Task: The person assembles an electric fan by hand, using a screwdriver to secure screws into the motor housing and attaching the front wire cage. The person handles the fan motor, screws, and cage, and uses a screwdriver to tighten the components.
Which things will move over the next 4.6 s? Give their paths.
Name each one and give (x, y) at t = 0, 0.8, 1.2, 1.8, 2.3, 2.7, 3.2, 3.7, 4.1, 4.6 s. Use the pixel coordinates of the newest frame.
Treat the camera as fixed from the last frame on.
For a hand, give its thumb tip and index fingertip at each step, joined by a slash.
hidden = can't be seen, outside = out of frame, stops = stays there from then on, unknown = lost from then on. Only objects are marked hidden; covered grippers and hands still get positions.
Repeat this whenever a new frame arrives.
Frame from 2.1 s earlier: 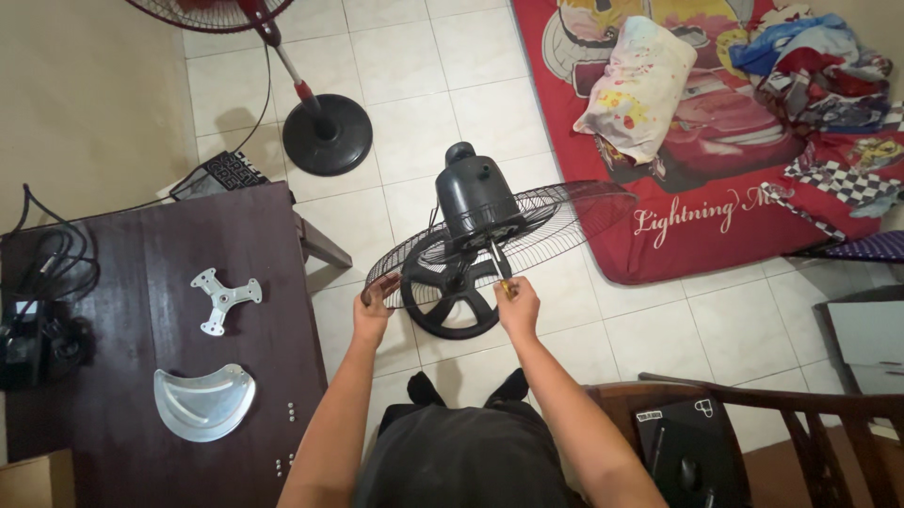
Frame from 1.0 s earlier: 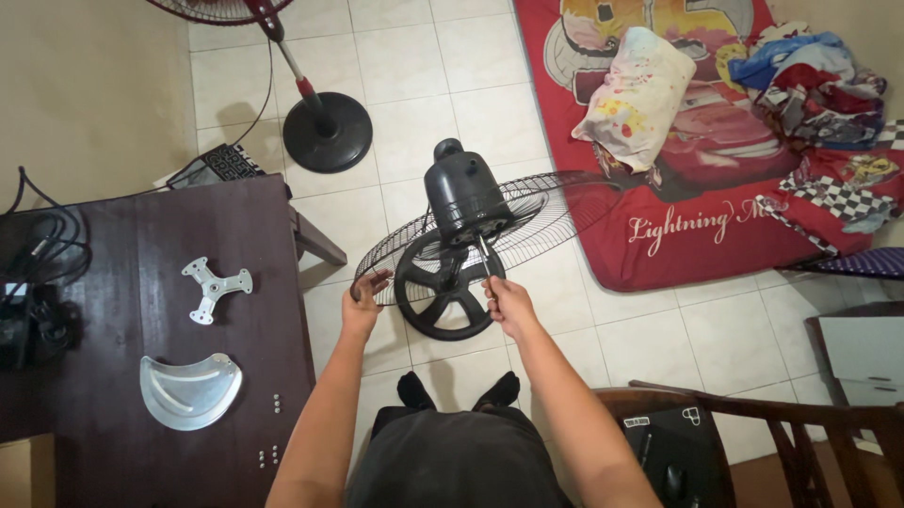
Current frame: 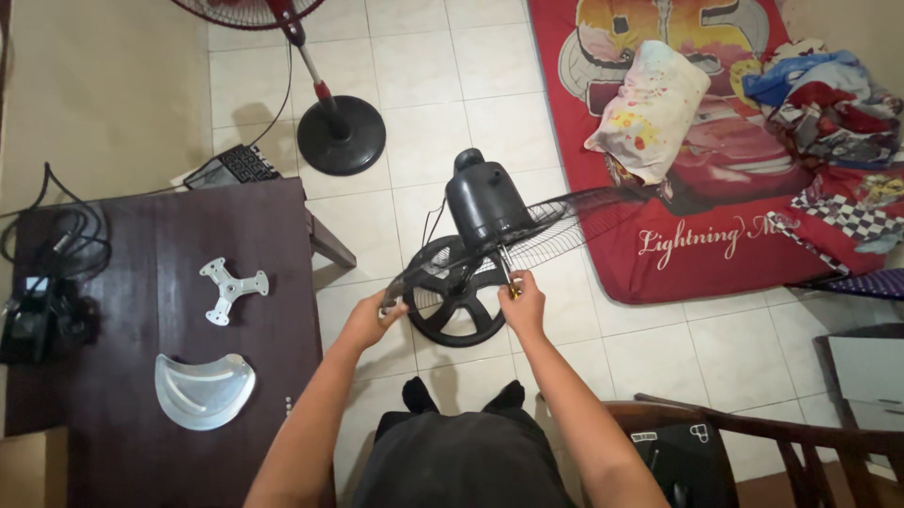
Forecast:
yellow-handled screwdriver: (510, 279) (510, 277) (511, 277) (516, 277) (530, 286) (519, 276) stops
black wire fan cage: (506, 241) (499, 253) (499, 253) (499, 253) (509, 266) stops
left hand: (400, 310)/(396, 296) (486, 219)/(459, 160) (481, 218)/(455, 156) (481, 221)/(449, 164) (364, 232)/(391, 222) (396, 315)/(392, 288) (386, 307)/(390, 291) (387, 312)/(389, 296) (387, 315)/(387, 301) (390, 320)/(390, 302)
right hand: (503, 286)/(511, 277) (509, 284)/(512, 274) (506, 278)/(506, 278) (514, 279)/(517, 270) (525, 287)/(529, 273) (509, 280)/(514, 262) (514, 282)/(510, 270) stops

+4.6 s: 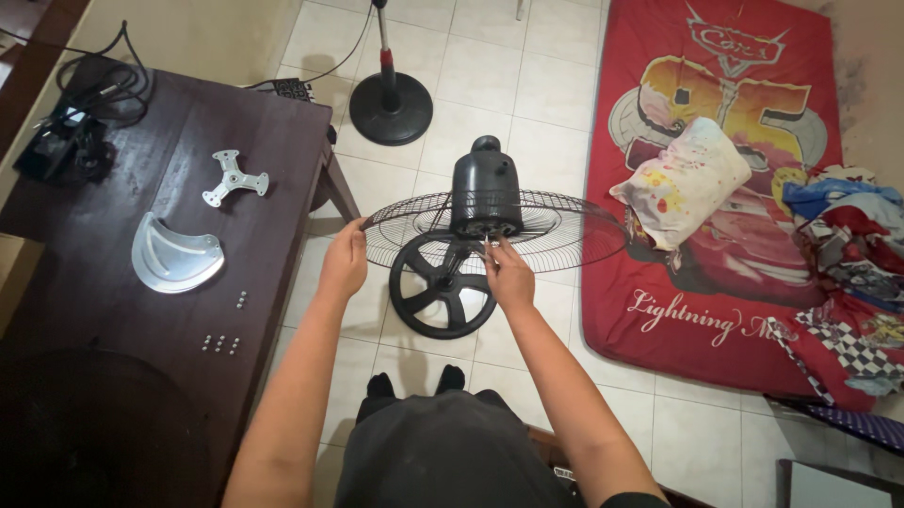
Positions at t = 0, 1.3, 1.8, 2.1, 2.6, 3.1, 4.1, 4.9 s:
yellow-handled screwdriver: (493, 251) (229, 297) (236, 296) (292, 302) (438, 345) (523, 353) (503, 334) (507, 294)
black wire fan cage: (492, 231) (497, 254) stops
small silver screw: hidden hidden hidden (244, 313) (413, 338) (501, 338) (494, 296) (502, 262)
left hand: (360, 228)/(367, 219) (204, 330)/(198, 335) (206, 326)/(198, 324) (252, 323)/(242, 320) (412, 351)/(409, 347) (494, 324)/(497, 332) (488, 288)/(494, 294) (499, 260)/(502, 264)
right hand: (486, 257)/(485, 246) (232, 300)/(226, 294) (238, 298)/(237, 295) (277, 319)/(285, 317) (422, 347)/(422, 346) (522, 366)/(510, 350) (496, 351)/(497, 334) (492, 308)/(507, 301)

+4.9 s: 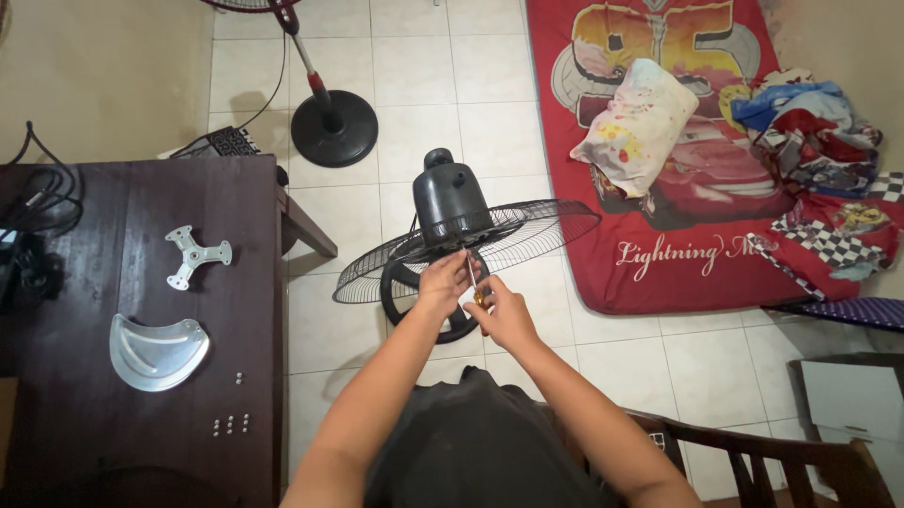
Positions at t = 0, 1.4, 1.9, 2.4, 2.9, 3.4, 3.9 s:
right hand: (466, 305)/(479, 294) (478, 277)/(476, 280) (479, 285)/(471, 291) (488, 282)/(476, 288) stops

